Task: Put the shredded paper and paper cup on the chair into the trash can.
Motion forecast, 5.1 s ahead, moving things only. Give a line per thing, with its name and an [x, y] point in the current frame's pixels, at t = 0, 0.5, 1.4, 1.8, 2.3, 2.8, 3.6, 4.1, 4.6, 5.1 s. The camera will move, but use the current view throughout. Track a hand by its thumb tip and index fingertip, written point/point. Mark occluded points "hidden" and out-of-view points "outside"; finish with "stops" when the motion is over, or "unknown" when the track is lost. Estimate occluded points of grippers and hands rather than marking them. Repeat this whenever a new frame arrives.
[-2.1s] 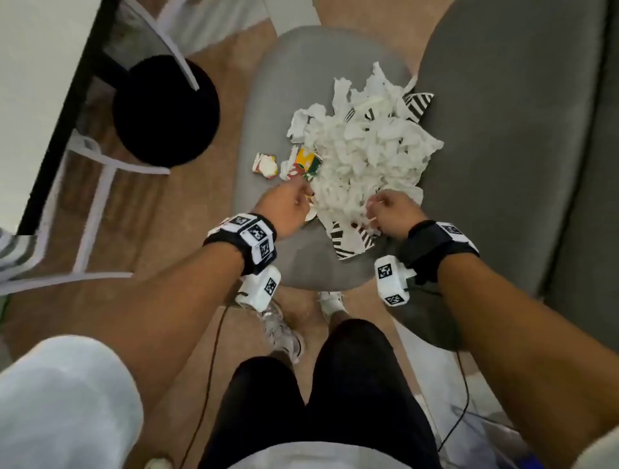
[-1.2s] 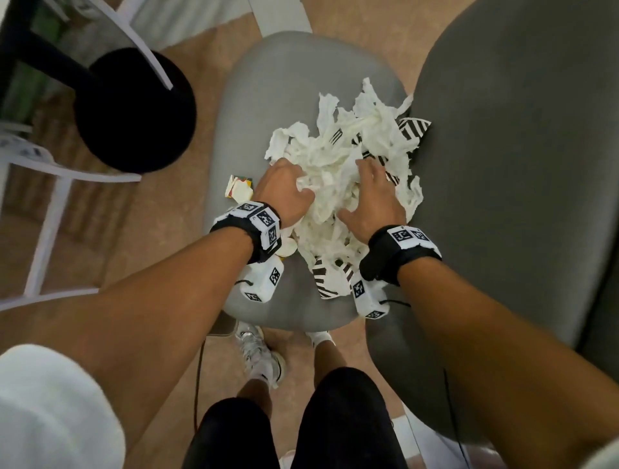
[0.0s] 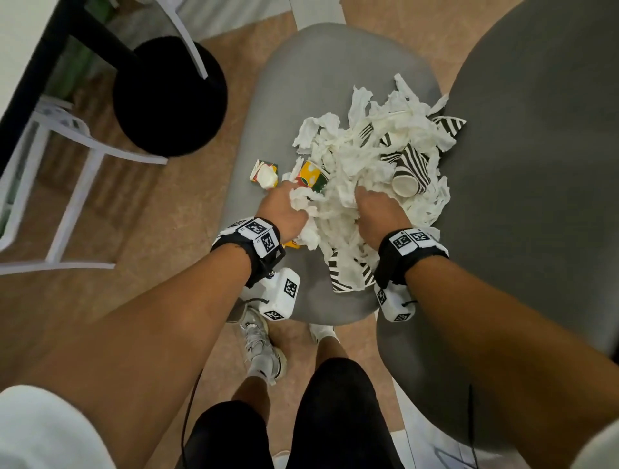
crushed yellow paper cup: [292, 244] [292, 244] [292, 244] [292, 244] [292, 244] [292, 244] [289, 224] [287, 211] [299, 238] [271, 246]
black-and-white striped paper cup: [410, 173] [410, 173] [410, 173] [410, 173] [410, 173] [410, 173] [410, 173] [412, 162] [403, 157] [341, 194]
small wad of white shredded paper: [303, 199] [301, 195] [288, 240] [231, 277] [183, 307] [176, 311] hidden hidden hidden hidden
small wad of white shredded paper: [349, 196] [359, 188] [355, 218] [276, 261] [203, 300] [189, 315] hidden hidden hidden hidden
left hand: [306, 208]/[301, 189] [314, 200]/[300, 184] [280, 232]/[295, 238] [201, 284]/[204, 284] [182, 322]/[173, 308] [168, 329]/[171, 320] [305, 235]/[309, 219] [307, 244]/[311, 230] [288, 224]/[305, 211] [258, 242]/[255, 226]
right hand: [368, 216]/[360, 201] [354, 203]/[369, 190] [349, 224]/[339, 237] [255, 232]/[259, 252] [198, 310]/[198, 293] [200, 308]/[202, 287] [354, 223]/[344, 221] [400, 190]/[396, 180] [394, 176]/[399, 169] [317, 209]/[347, 185]

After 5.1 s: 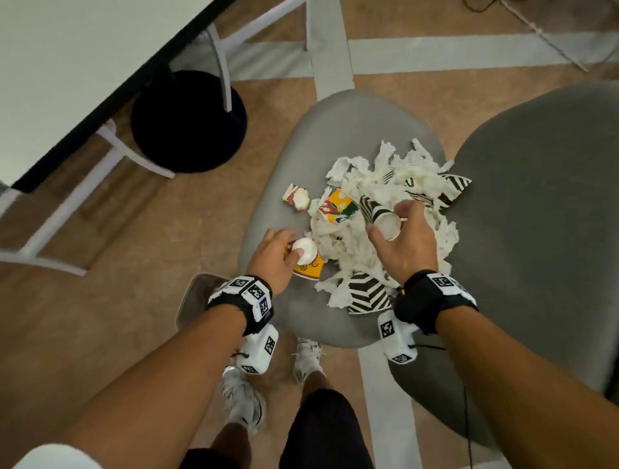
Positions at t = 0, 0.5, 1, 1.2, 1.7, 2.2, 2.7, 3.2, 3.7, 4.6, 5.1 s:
crushed yellow paper cup: [307, 258] [169, 323] [192, 307] hidden hidden hidden hidden hidden hidden hidden hidden
black-and-white striped paper cup: [381, 219] [200, 303] [196, 298] [194, 296] hidden hidden hidden hidden hidden hidden hidden
handful of white shredded paper: hidden hidden hidden hidden hidden [362, 238] [366, 235] [357, 235] [336, 223] [290, 229] [191, 292]
handful of white shredded paper: hidden hidden hidden hidden hidden [405, 222] [397, 211] [395, 212] [400, 211] [323, 218] [210, 273]
left hand: [298, 252]/[295, 237] [167, 323]/[154, 329] [176, 321]/[174, 324] [183, 305]/[186, 306] [334, 237]/[336, 216] [354, 247]/[353, 251] [363, 242]/[359, 244] [358, 257]/[358, 250] [336, 230]/[337, 220] [290, 232]/[289, 230] [197, 310]/[185, 300]
right hand: [369, 225]/[395, 209] [194, 321]/[211, 295] [215, 311]/[216, 309] [236, 292]/[232, 290] [387, 238]/[384, 234] [403, 237]/[421, 205] [403, 207]/[405, 215] [392, 209]/[397, 211] [397, 212]/[402, 205] [324, 231]/[327, 214] [208, 291]/[213, 278]

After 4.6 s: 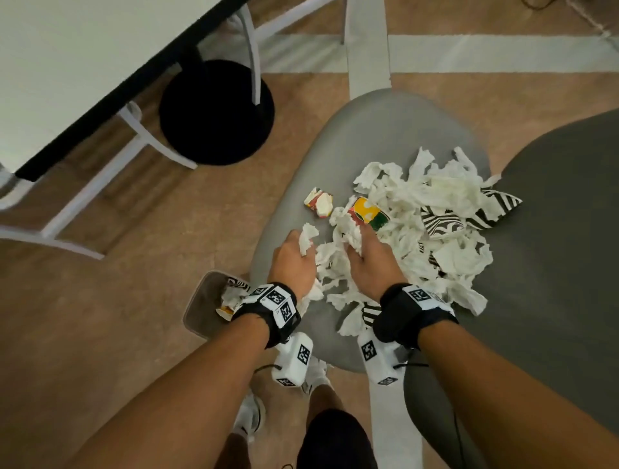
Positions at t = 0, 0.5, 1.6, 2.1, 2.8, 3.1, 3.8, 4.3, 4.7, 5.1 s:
crumpled striped paper cup: [442, 222] [442, 222] [442, 222] [442, 222] [442, 222] [432, 222] [429, 222] [365, 233] [309, 244] [236, 280]
handful of white shredded paper: [309, 239] [200, 294] [205, 316] hidden hidden hidden hidden hidden hidden hidden
handful of white shredded paper: [346, 230] [219, 278] [211, 305] hidden hidden hidden hidden hidden hidden hidden
bunch of white paper strips: hidden hidden hidden hidden [397, 251] [377, 235] [363, 245] [333, 261] [272, 270] [201, 291]
left hand: [308, 243]/[308, 239] [204, 315]/[193, 302] [188, 317]/[197, 310] [311, 264]/[318, 260] [386, 256]/[393, 247] [358, 241]/[377, 225] [350, 250]/[367, 233] [334, 255]/[327, 263] [271, 257]/[268, 285] [211, 299]/[198, 289]
right hand: [346, 245]/[351, 226] [215, 298]/[222, 284] [230, 313]/[228, 297] [360, 264]/[351, 258] [447, 236]/[453, 229] [434, 228]/[458, 223] [427, 236]/[442, 239] [367, 251]/[379, 248] [310, 258]/[319, 254] [235, 293]/[242, 286]

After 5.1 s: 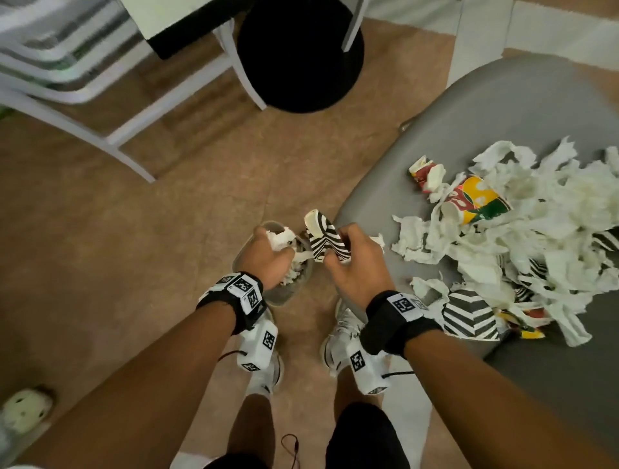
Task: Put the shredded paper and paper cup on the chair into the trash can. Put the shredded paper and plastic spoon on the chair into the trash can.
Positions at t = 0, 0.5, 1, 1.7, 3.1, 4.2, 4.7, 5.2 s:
crumpled striped paper cup: [326, 237] [263, 253] [257, 257] hidden hidden hidden hidden hidden
small crushed red-and-white cup: [427, 175] [427, 175] [427, 175] [427, 175] [354, 201] hidden hidden hidden
yellow, red and green paper cup: [475, 200] [475, 200] [475, 200] [475, 200] [418, 203] [281, 245] stops
bunch of white paper strips: hidden hidden hidden hidden [412, 242] [412, 242] [412, 242] [428, 211]
left hand: [291, 251]/[279, 236] [258, 272]/[255, 250] [232, 274]/[237, 258] [335, 250]/[339, 243] [357, 219]/[362, 188] [244, 263]/[254, 254] [396, 251]/[409, 220] [412, 245]/[422, 246]
right hand: [328, 251]/[335, 246] [264, 266]/[270, 258] [259, 273]/[273, 256] [379, 247]/[369, 243] [454, 206]/[456, 199] [301, 265]/[297, 261] [453, 254]/[451, 252] [512, 245]/[516, 220]

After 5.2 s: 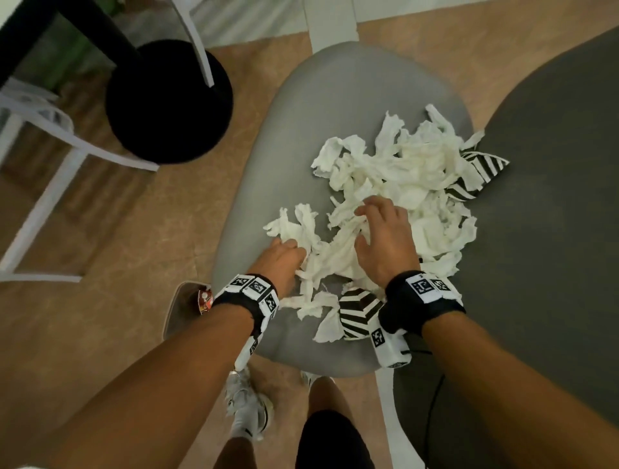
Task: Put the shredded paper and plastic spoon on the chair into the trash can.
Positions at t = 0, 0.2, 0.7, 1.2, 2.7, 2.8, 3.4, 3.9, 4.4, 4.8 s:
white plastic spoon: hidden hidden hidden [337, 209] [337, 209] [337, 209] [337, 209] [337, 209] [334, 210] [314, 230]
bunch of white paper strips: [290, 230] [289, 235] [291, 245] [274, 252] [161, 339] [161, 339] hidden hidden hidden hidden
handful of white shredded paper: [352, 211] [352, 202] [329, 201] [303, 250] [171, 335] [171, 335] hidden hidden hidden hidden
twisted white paper shreds: hidden hidden hidden hidden [284, 251] [284, 251] [284, 251] [306, 243] [300, 248] [274, 255]
left hand: [283, 270]/[296, 266] [285, 249]/[289, 251] [268, 255]/[291, 247] [269, 232]/[264, 266] [129, 355]/[141, 343] [131, 351]/[142, 341] [266, 284]/[264, 262] [290, 264]/[298, 251] [293, 268]/[297, 253] [259, 256]/[262, 253]
right hand: [364, 237]/[358, 213] [370, 225]/[357, 185] [338, 206]/[347, 217] [306, 219]/[319, 248] [178, 351]/[190, 337] [175, 347]/[185, 334] [299, 277]/[296, 274] [337, 237]/[332, 225] [339, 225]/[341, 218] [321, 231]/[321, 226]

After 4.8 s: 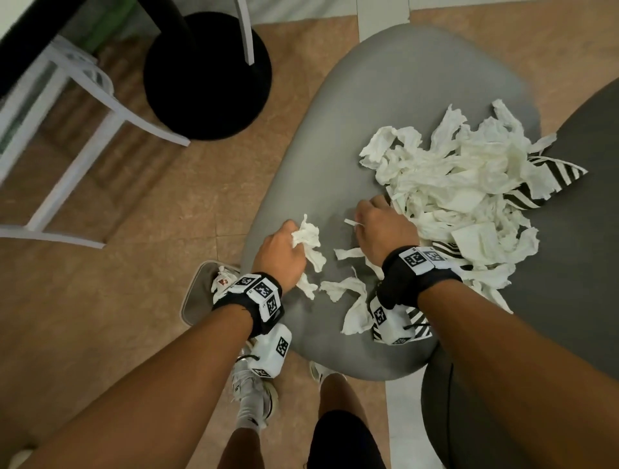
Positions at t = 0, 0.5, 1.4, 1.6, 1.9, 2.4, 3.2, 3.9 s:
flattened chevron-striped paper cup: [401, 327] [401, 327] [401, 327] [401, 327] [401, 327] [401, 327] [394, 317] [391, 331]
white plastic spoon: [354, 223] [347, 240] [222, 260] [201, 282] [183, 299] hidden hidden hidden
twisted white paper shreds: [309, 245] [284, 268] [219, 290] [207, 294] [222, 300] [222, 300] hidden hidden
folded white paper piece: hidden hidden [351, 253] [351, 253] [351, 253] [351, 253] [363, 260] [323, 256]
left hand: [295, 244]/[299, 241] [267, 265]/[271, 258] [194, 282]/[201, 291] [192, 312]/[187, 300] [175, 328]/[180, 311] [178, 311]/[185, 304] [343, 284]/[352, 273] [312, 284]/[319, 284]
right hand: [362, 225]/[363, 219] [362, 243]/[354, 231] [214, 245]/[219, 239] [191, 272]/[198, 263] [185, 302]/[187, 289] [216, 292]/[199, 302] [395, 317]/[391, 279] [382, 326]/[377, 302]

